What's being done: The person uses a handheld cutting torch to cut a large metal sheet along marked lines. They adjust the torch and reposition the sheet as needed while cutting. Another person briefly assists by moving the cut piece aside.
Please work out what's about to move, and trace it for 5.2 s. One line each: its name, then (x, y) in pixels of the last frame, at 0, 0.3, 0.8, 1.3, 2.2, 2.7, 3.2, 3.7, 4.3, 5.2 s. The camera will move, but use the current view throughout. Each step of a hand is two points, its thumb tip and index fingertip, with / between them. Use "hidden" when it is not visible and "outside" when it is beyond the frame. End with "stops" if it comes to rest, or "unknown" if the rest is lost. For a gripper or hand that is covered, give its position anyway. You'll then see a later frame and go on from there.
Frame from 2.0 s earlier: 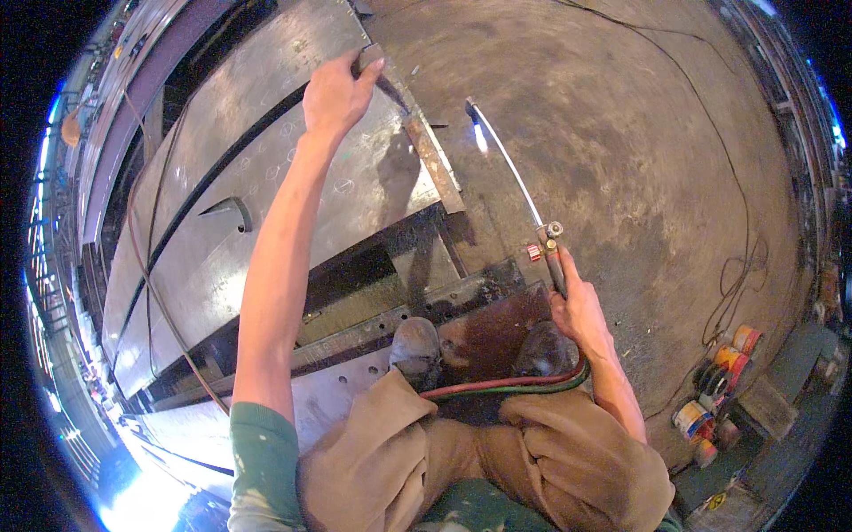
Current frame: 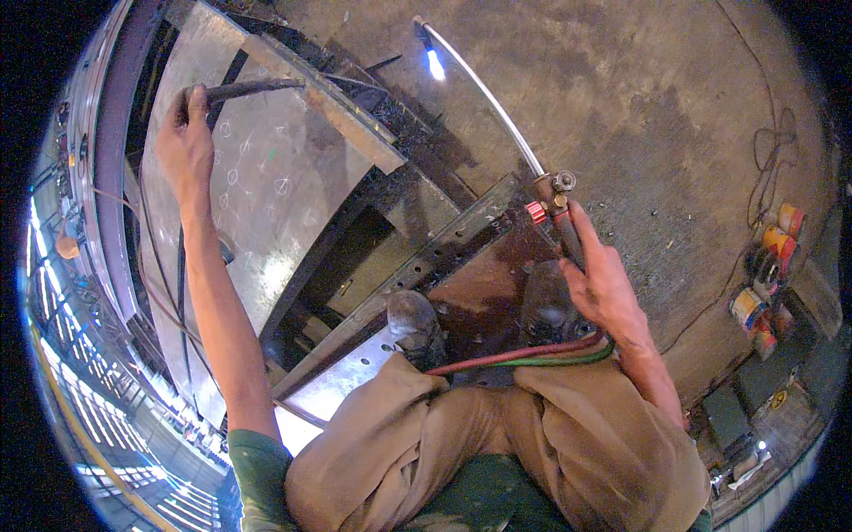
gas cutting torch: (546, 186) (558, 182) (548, 177) (527, 128) (525, 142) (505, 171) (511, 173) (510, 177) (508, 174) (511, 158)
left hand: (199, 87)/(190, 91) (194, 89)/(187, 93) (196, 91)/(186, 92) (199, 88)/(190, 87) (200, 88)/(191, 86) (201, 84)/(194, 83) (201, 82)/(193, 85) (204, 80)/(192, 85) (213, 77)/(195, 79) (212, 80)/(193, 82)
right hand: (568, 263)/(576, 198) (577, 259)/(585, 197) (572, 253)/(578, 193) (552, 213)/(560, 142) (555, 225)/(560, 157) (550, 251)/(541, 181) (555, 253)/(545, 182) (554, 261)/(545, 189) (553, 253)/(545, 185) (548, 235)/(545, 170)

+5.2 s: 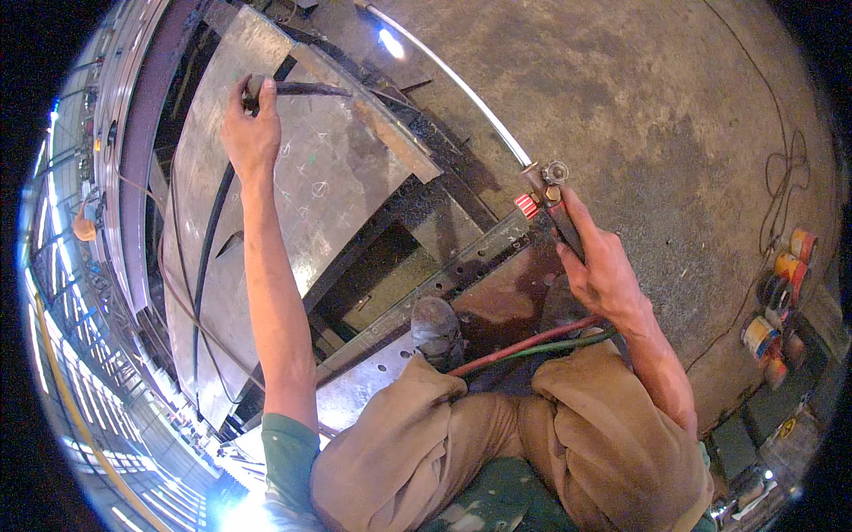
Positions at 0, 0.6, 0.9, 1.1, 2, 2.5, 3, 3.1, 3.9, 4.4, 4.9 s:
gas cutting torch: (537, 177) (531, 193) (492, 187) (480, 186) (438, 105) (381, 84) outside (416, 7) (524, 35) (597, 60) (649, 119)
red and green twin gas hose: (527, 347) (527, 347) (527, 347) (527, 347) (527, 347) (527, 347) (388, 292) (402, 306) (459, 424) (408, 452) (405, 458)
left hand: (271, 80)/(250, 80) (274, 79)/(251, 79) (273, 79)/(250, 78) (273, 79)/(250, 79) (276, 80)/(249, 70) (443, 266)/(434, 251) (394, 385)/(384, 380) (404, 391)/(395, 386) (463, 431)/(464, 431) (466, 445)/(468, 449) (466, 450)/(467, 454)
right hand: (568, 248)/(566, 188) (570, 264)/(562, 199) (551, 259)/(528, 195) (542, 260)/(513, 193) (483, 173)/(470, 111) (422, 139)/(411, 87) (412, 69)/(422, 25) (415, 77)/(428, 30) (537, 97)/(533, 53) (606, 118)/(604, 69) (656, 181)/(658, 163)

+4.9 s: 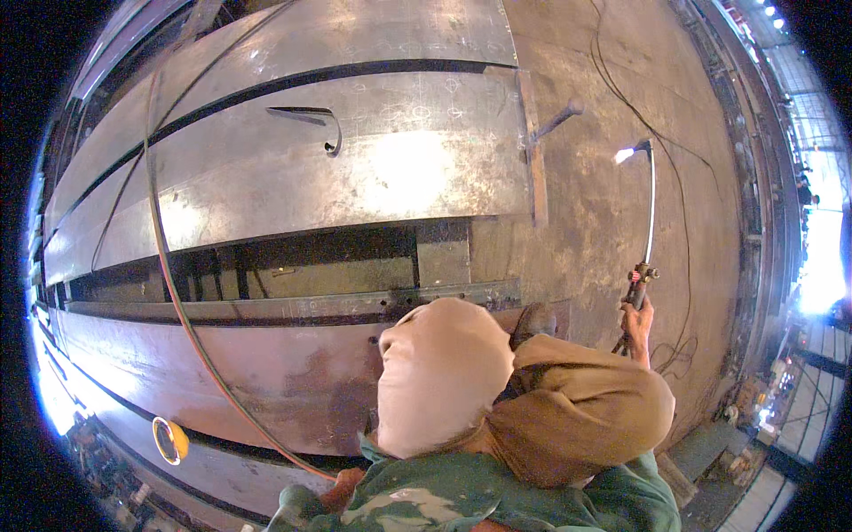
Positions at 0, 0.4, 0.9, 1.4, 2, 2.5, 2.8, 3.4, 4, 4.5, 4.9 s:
gas cutting torch: (644, 271) (597, 241) (598, 210) (606, 228) (591, 207) (575, 168) (561, 166) (571, 189) (564, 171) (562, 158) (566, 166)
red and green twin gas hose: (286, 452) (301, 458) (233, 328) (615, 317) stops
small green lighter: hidden hidden hidden hidden (489, 233) (537, 179) (547, 152) (568, 164) (550, 155) (546, 143) (547, 151)
left hand: (366, 464)/(363, 469) (357, 442)/(353, 448) (322, 359)/(314, 366) (536, 178)/(522, 178) (514, 214)/(512, 213) (572, 151)/(567, 160) (572, 158)/(559, 158) (588, 181)/(578, 171) (572, 161)/(558, 162) (568, 147)/(556, 148) (570, 154)/(557, 154)
right hand: (630, 303)/(635, 294) (592, 283)/(600, 264) (587, 253)/(596, 232) (606, 267)/(611, 251) (585, 242)/(588, 240) (569, 207)/(576, 204) (556, 211)/(564, 204) (559, 219)/(572, 209) (564, 214)/(574, 206) (559, 202)/(568, 195) (565, 208)/(572, 197)

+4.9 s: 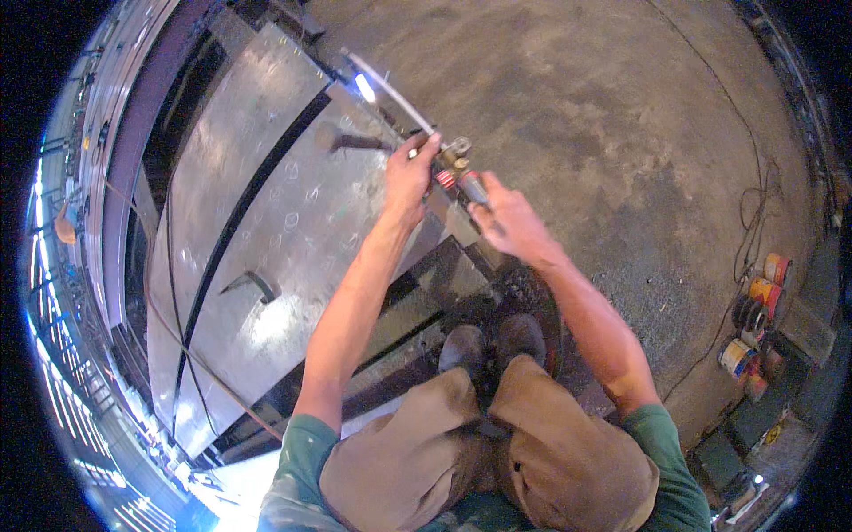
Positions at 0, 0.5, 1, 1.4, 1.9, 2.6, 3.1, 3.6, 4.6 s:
gas cutting torch: (446, 152) (508, 212) (520, 236) (509, 232) (517, 223) (437, 149) (435, 157) stops
small green lighter: (413, 154) (484, 194) (500, 217) (489, 212) (492, 205) (400, 139) (401, 150) stops
left hand: (438, 136)/(434, 139) (512, 198)/(508, 207) (521, 219)/(515, 230) (512, 216)/(507, 227) (516, 208)/(512, 217) (432, 126)/(418, 129) (430, 140)/(412, 138) (426, 143)/(409, 141) (421, 141)/(413, 135)
right hand: (477, 207)/(479, 183) (525, 262)/(518, 241) (533, 289)/(524, 267) (522, 285)/(513, 264) (528, 278)/(522, 254) (480, 211)/(481, 186) (472, 217)/(474, 192) stops

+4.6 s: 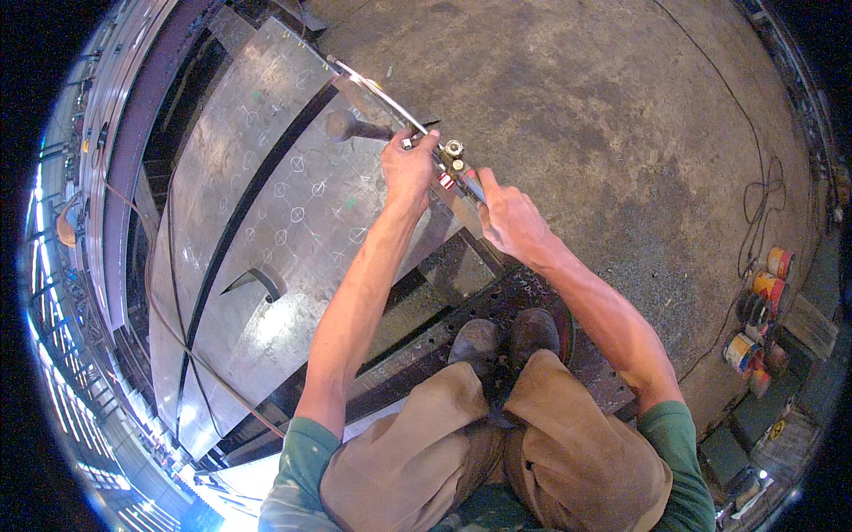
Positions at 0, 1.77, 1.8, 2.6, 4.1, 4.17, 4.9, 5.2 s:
gas cutting torch: (442, 152) (448, 151) (448, 151) (446, 153) (454, 156) (453, 156) (457, 158) (457, 161)
left hand: (432, 134)/(423, 128) (438, 134)/(424, 132) (439, 133)/(424, 132) (440, 133)/(420, 130) (442, 138)/(439, 136) (442, 137)/(438, 136) (446, 140)/(433, 134) (447, 141)/(431, 134)

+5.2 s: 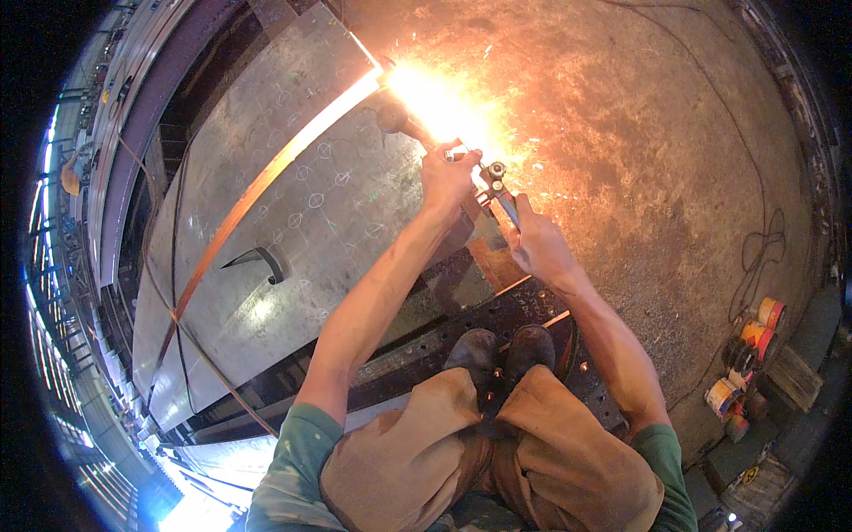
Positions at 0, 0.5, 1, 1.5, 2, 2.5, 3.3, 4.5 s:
gas cutting torch: (486, 173) (487, 174) (489, 178) (488, 180) (492, 183) (494, 186) (496, 190) (503, 200)
small green lighter: (450, 156) (452, 156) (452, 160) (452, 163) (455, 165) (457, 167) (459, 171) (466, 178)
left hand: (479, 153)/(463, 143) (482, 156)/(464, 144) (481, 159)/(470, 154) (482, 162)/(468, 153) (484, 165)/(478, 172) (483, 168)/(476, 172) (489, 170)/(482, 171) (492, 179)/(477, 170)
right hand: (512, 230)/(519, 204) (514, 231)/(520, 206) (516, 235)/(520, 211) (516, 236)/(520, 214) (518, 239)/(522, 215) (521, 244)/(523, 221) (521, 248)/(525, 223) (526, 251)/(532, 231)

